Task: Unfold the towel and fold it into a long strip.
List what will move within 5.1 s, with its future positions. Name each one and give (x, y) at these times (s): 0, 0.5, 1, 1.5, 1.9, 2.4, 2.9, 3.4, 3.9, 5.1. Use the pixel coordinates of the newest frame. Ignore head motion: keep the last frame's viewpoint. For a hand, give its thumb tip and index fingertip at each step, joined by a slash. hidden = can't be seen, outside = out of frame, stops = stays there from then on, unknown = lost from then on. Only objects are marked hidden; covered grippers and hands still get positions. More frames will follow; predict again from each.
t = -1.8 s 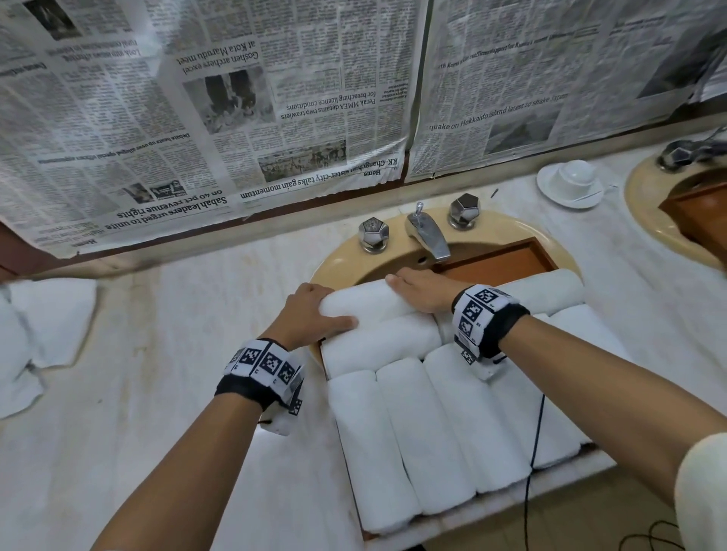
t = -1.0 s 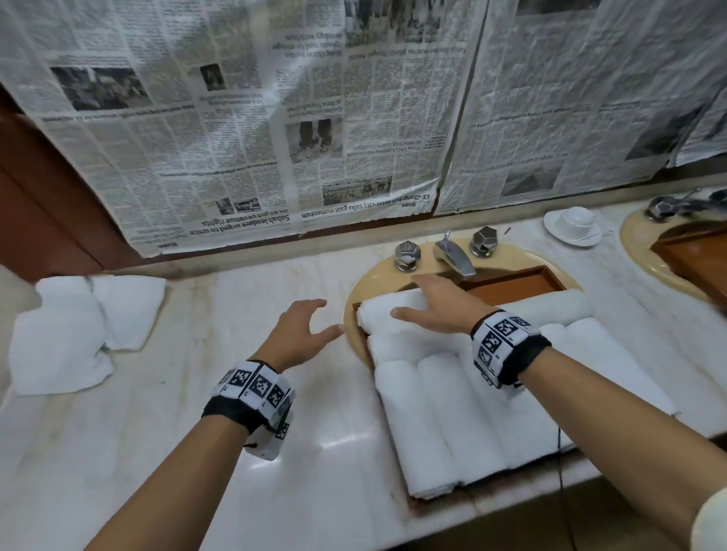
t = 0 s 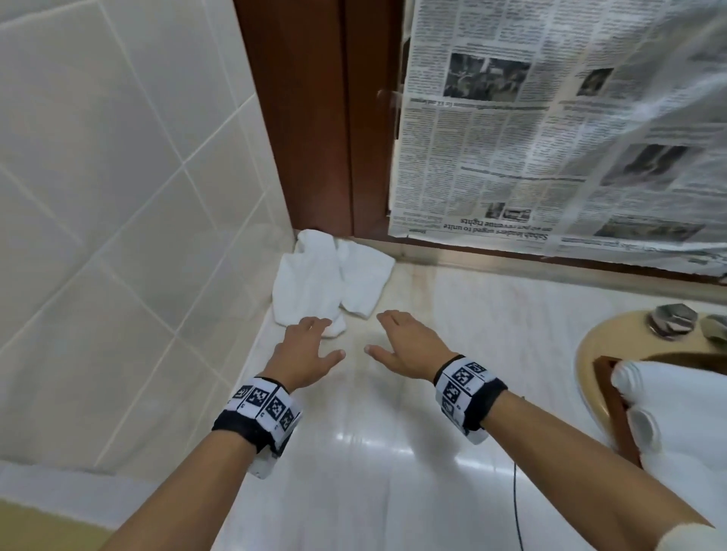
white hand towel: (328, 279) (328, 278) (361, 338) (378, 413) (408, 437) (421, 434) (413, 464) (411, 470) (406, 481) (418, 541)
left hand: (343, 350)/(327, 320) (330, 323)/(329, 303) (325, 400)/(333, 389) (361, 507)/(355, 483) (396, 432)/(387, 396) (414, 438)/(409, 416) (433, 397)/(426, 359) (422, 393)/(401, 372) (410, 417)/(402, 412) (409, 510)/(390, 502)
right hand: (368, 346)/(381, 318) (359, 312)/(363, 304) (425, 374)/(428, 373) (440, 470)/(438, 462) (490, 510)/(499, 490) (509, 452)/(521, 458) (516, 461)/(512, 461) (522, 439)/(528, 436) (553, 437)/(553, 431) (574, 505)/(576, 508)

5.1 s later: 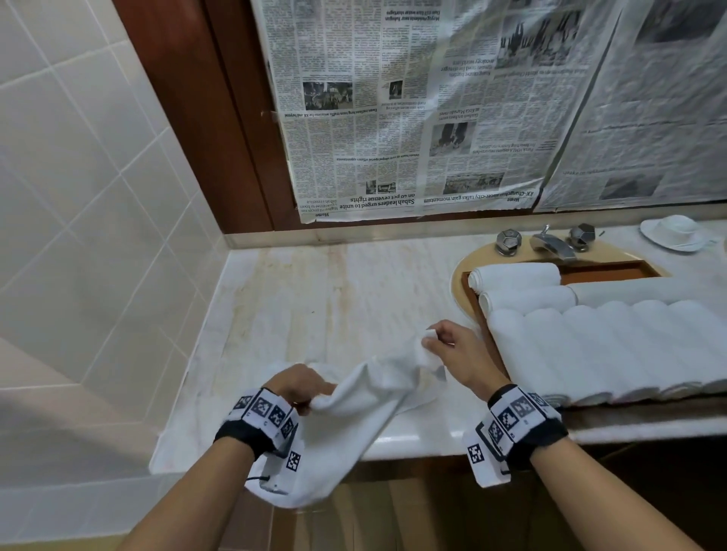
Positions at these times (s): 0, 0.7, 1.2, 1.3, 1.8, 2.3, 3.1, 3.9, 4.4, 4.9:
white hand towel: (346, 415) (325, 426) (355, 467) (369, 452) (381, 427) (377, 405) (351, 357) (347, 312) (351, 311) (351, 307)
left hand: (333, 388)/(321, 392) (300, 380)/(297, 382) (324, 417)/(321, 419) (325, 393)/(319, 395) (281, 338)/(278, 342) (273, 290)/(268, 298) (250, 250)/(249, 251) (284, 240)/(284, 243) (296, 253)/(295, 255) (338, 264)/(337, 259)
right hand: (426, 339)/(426, 341) (406, 376)/(411, 381) (422, 386)/(423, 387) (430, 378)/(432, 379) (466, 331)/(473, 335) (474, 283)/(480, 283) (429, 240)/(438, 245) (399, 234)/(405, 237) (401, 247)/(404, 250) (352, 269)/(354, 266)

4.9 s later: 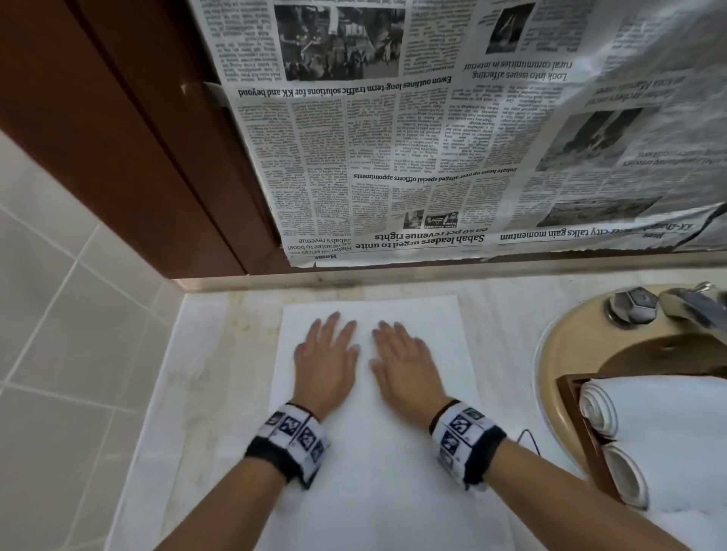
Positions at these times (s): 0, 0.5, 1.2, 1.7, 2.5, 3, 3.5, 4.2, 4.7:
white hand towel: (375, 426) (375, 432) (375, 459) (372, 479) (373, 490) (378, 462) (386, 431) (397, 421) (395, 422)
left hand: (354, 345)/(351, 324) (310, 367)/(299, 339) (357, 446)/(354, 405) (324, 474)/(316, 429) (352, 546)/(348, 490) (334, 496)/(323, 445) (444, 364)/(455, 350) (458, 336)/(463, 338) (462, 337)/(466, 340)
right hand: (376, 360)/(377, 336) (437, 356)/(442, 328) (389, 445)/(395, 411) (420, 464)/(426, 418) (398, 541)/(406, 483) (425, 481)/(434, 426) (477, 428)/(490, 419) (483, 403)/(488, 409) (486, 415)/(489, 418)

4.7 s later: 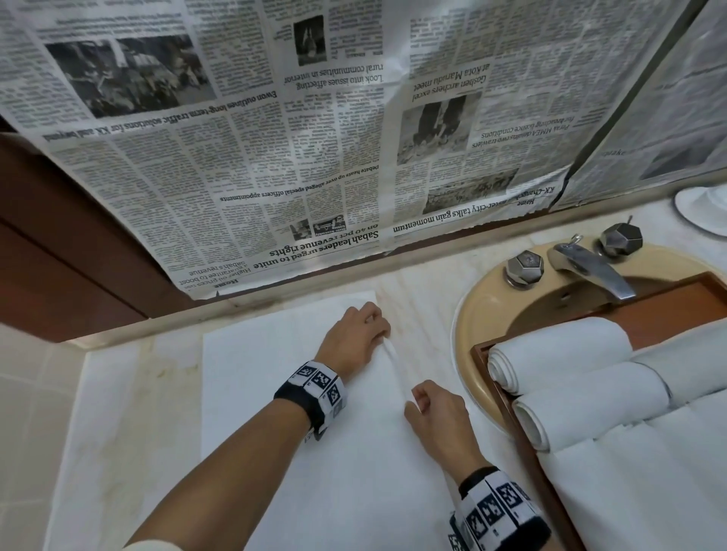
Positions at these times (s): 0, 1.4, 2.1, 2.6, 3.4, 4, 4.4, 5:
white hand towel: (327, 432) (272, 487) (244, 468) (256, 450) (259, 434) (273, 465) (307, 456) (309, 515)
left hand: (379, 332)/(385, 333) (276, 348)/(284, 343) (188, 398)/(197, 383) (193, 381)/(191, 360) (189, 367)/(195, 348) (227, 427)/(219, 396) (250, 398)/(248, 371) (249, 465)/(260, 458)
right hand: (411, 401)/(415, 403) (318, 435)/(326, 448) (199, 472)/(205, 479) (207, 441)/(218, 444) (276, 314)/(283, 303) (307, 452)/(316, 418) (329, 424)/(332, 377) outside

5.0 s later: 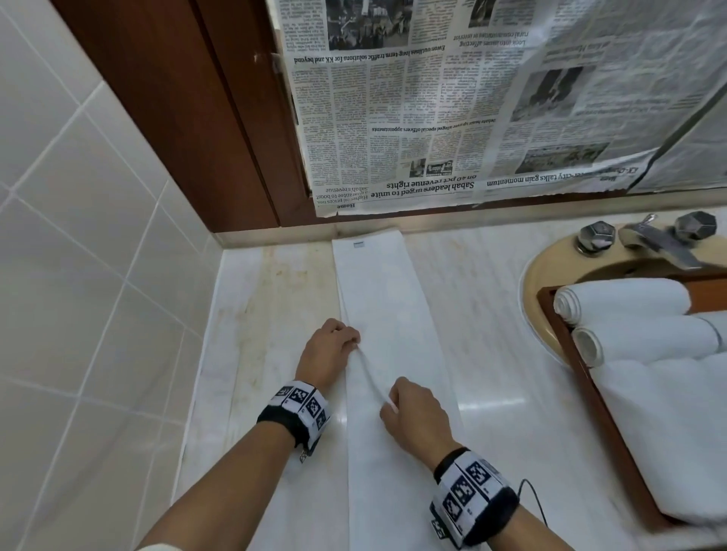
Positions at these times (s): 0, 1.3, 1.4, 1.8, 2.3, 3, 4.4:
white hand towel: (395, 381) (374, 391) (373, 386) (370, 366) (373, 363) (399, 371) (405, 408)
left hand: (350, 341)/(356, 339) (332, 347)/(329, 340) (324, 348)/(325, 343) (348, 326)/(346, 302) (345, 340)/(337, 313) (353, 323)/(354, 311) (356, 388)/(364, 387)
right hand: (384, 402)/(393, 402) (361, 400)/(351, 389) (385, 363)/(378, 350) (376, 329)/(376, 304) (397, 357)/(403, 332) (416, 319)/(422, 292) (395, 490)/(398, 469)

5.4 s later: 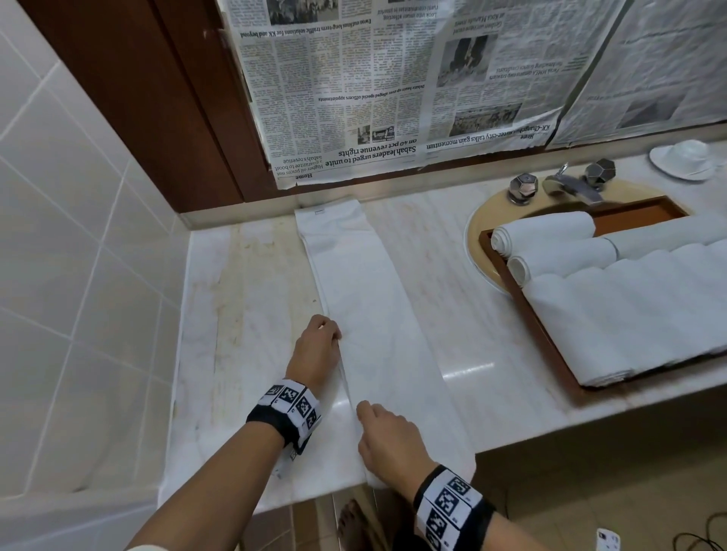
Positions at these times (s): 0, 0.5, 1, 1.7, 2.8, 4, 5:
white hand towel: (384, 347) (376, 336) (380, 350) (376, 337) (369, 328) (376, 344) (378, 332)
left hand: (328, 339)/(336, 339) (350, 362)/(346, 337) (352, 348)/(340, 323) (359, 336)/(348, 312) (358, 357)/(351, 330) (361, 434)/(360, 424) (380, 429)/(365, 395)
right hand: (367, 431)/(363, 417) (364, 487)/(371, 486) (381, 345)/(376, 317) (390, 340)/(390, 316) (399, 355)/(392, 327) (453, 448)/(450, 445) (426, 422)/(424, 384)

